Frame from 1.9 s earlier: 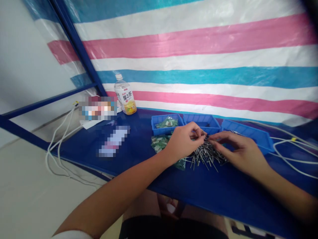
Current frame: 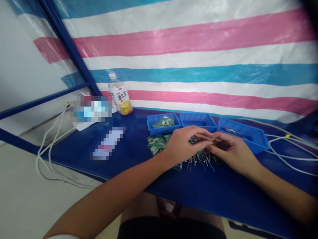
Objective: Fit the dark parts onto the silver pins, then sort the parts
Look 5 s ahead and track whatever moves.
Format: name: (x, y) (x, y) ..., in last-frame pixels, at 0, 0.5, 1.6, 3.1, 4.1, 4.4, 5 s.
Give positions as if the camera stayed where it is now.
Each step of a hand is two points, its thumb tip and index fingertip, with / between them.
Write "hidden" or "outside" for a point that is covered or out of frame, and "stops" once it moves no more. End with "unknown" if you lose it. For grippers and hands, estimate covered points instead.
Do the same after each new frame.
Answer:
small green plastic bag of parts: (203, 139) (206, 135) (206, 132) (198, 137) (172, 122) (164, 121) (164, 121)
left hand: (211, 142)/(213, 137) (208, 143)/(208, 130) (205, 136)/(205, 129) (211, 142)/(210, 130) (179, 120)/(176, 122) (198, 133)/(199, 134) (203, 141)/(208, 136)
right hand: (205, 146)/(203, 140) (210, 139)/(214, 134) (212, 136)/(216, 134) (206, 146)/(204, 135) (200, 153)/(198, 144) (203, 150)/(199, 148) (210, 141)/(208, 138)

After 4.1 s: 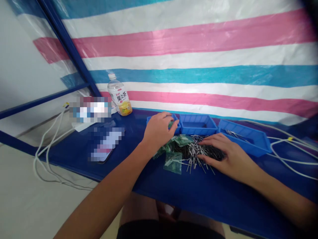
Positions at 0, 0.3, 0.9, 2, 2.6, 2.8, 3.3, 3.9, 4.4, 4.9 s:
small green plastic bag of parts: (171, 123) (164, 123) stops
silver pin: hidden hidden (206, 141) (206, 137) (212, 137) (214, 138) (208, 139) (208, 139) (213, 137) (207, 140)
left hand: (179, 121)/(176, 123) (198, 135)/(199, 136) (203, 143)/(208, 139) (198, 138)/(204, 128) (206, 140)/(207, 128) (207, 145)/(213, 138) (206, 139)/(212, 137) (206, 143)/(206, 139) (207, 143)/(209, 135) (205, 140)/(208, 136)
right hand: (200, 156)/(198, 147) (203, 153)/(199, 151) (210, 144)/(208, 140) (210, 141)/(209, 135) (211, 144)/(211, 135) (214, 140)/(215, 137) (209, 146)/(208, 141) (210, 144)/(209, 142) (214, 143)/(212, 136) (208, 147)/(206, 140)

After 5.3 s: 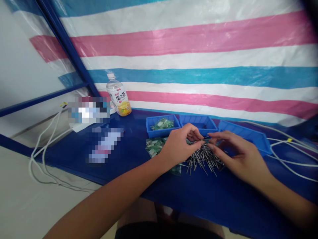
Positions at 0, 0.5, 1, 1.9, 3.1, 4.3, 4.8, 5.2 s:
silver pin: (210, 139) (207, 142) (230, 123) hidden hidden hidden hidden hidden
left hand: (204, 143)/(201, 139) (207, 144)/(205, 134) (205, 153)/(205, 144) (193, 141)/(199, 140) (205, 146)/(207, 141) (206, 146)/(209, 132) (202, 140)/(208, 140) (203, 143)/(203, 141)
right hand: (211, 147)/(208, 137) (208, 148)/(202, 146) (226, 127)/(221, 129) (197, 169)/(186, 162) (213, 141)/(216, 138) (214, 143)/(212, 140) (212, 146)/(208, 144) (214, 143)/(212, 138)

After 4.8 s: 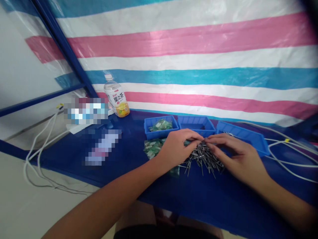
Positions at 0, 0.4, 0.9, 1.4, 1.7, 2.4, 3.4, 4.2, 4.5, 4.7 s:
silver pin: (206, 141) (207, 140) (206, 144) (212, 143) (211, 143) (209, 138) (225, 125) hidden hidden hidden
small green plastic bag of parts: hidden hidden hidden hidden hidden hidden hidden (180, 135) (205, 147) (204, 143)
left hand: (200, 142)/(206, 142) (202, 144)/(202, 142) (202, 147)/(210, 139) (204, 146)/(210, 143) (205, 144)/(213, 139) (202, 143)/(202, 141) (203, 149)/(202, 141) (186, 130)/(190, 127) (204, 143)/(211, 126) (208, 147)/(203, 121)
right hand: (210, 147)/(206, 145) (212, 145)/(210, 139) (207, 150)/(208, 148) (210, 146)/(210, 143) (210, 147)/(211, 143) (209, 146)/(207, 138) (219, 132)/(216, 133) (220, 130)/(215, 137) (204, 153)/(203, 144) (207, 149)/(207, 142)

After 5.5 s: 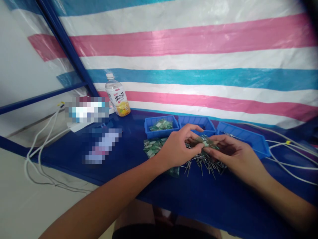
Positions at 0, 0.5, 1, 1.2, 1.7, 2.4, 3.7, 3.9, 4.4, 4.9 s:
small green plastic bag of parts: (206, 143) (206, 141) (205, 140) (207, 137) (201, 138) (213, 135) hidden hidden hidden hidden
small green plastic bag of parts: hidden hidden hidden hidden hidden hidden hidden hidden (199, 137) (208, 141)
left hand: (204, 147)/(205, 134) (206, 146)/(203, 133) (207, 146)/(203, 133) (205, 143)/(202, 130) (205, 144)/(204, 139) (210, 147)/(208, 137) (191, 149)/(192, 146) (186, 144)/(190, 143) (197, 136)/(202, 133) (209, 149)/(209, 131)
right hand: (205, 152)/(206, 143) (208, 149)/(208, 140) (207, 148)/(208, 140) (210, 144)/(211, 138) (207, 151)/(208, 141) (212, 143)/(216, 138) (209, 149)/(206, 143) (208, 149)/(206, 143) (204, 154)/(205, 136) (211, 146)/(212, 140)

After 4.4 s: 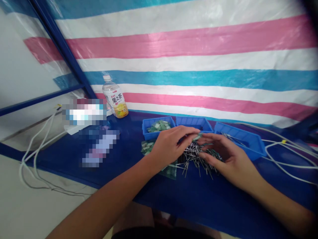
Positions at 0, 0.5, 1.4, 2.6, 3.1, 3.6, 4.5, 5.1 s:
small green plastic bag of parts: (196, 138) (205, 142) (202, 141) (203, 141) (204, 138) (204, 141) (202, 139) (198, 131)
left hand: (194, 137)/(199, 134) (206, 150)/(206, 132) (203, 147)/(198, 131) (203, 146)/(199, 139) (211, 156)/(209, 138) (203, 144)/(202, 143) (200, 142)/(198, 134) (195, 135)/(195, 132)
right hand: (202, 154)/(202, 137) (207, 147)/(209, 141) (207, 147)/(209, 138) (206, 147)/(207, 141) (211, 142)/(208, 139) (207, 145)/(208, 135) (208, 144)/(208, 135) (211, 141)/(209, 136)

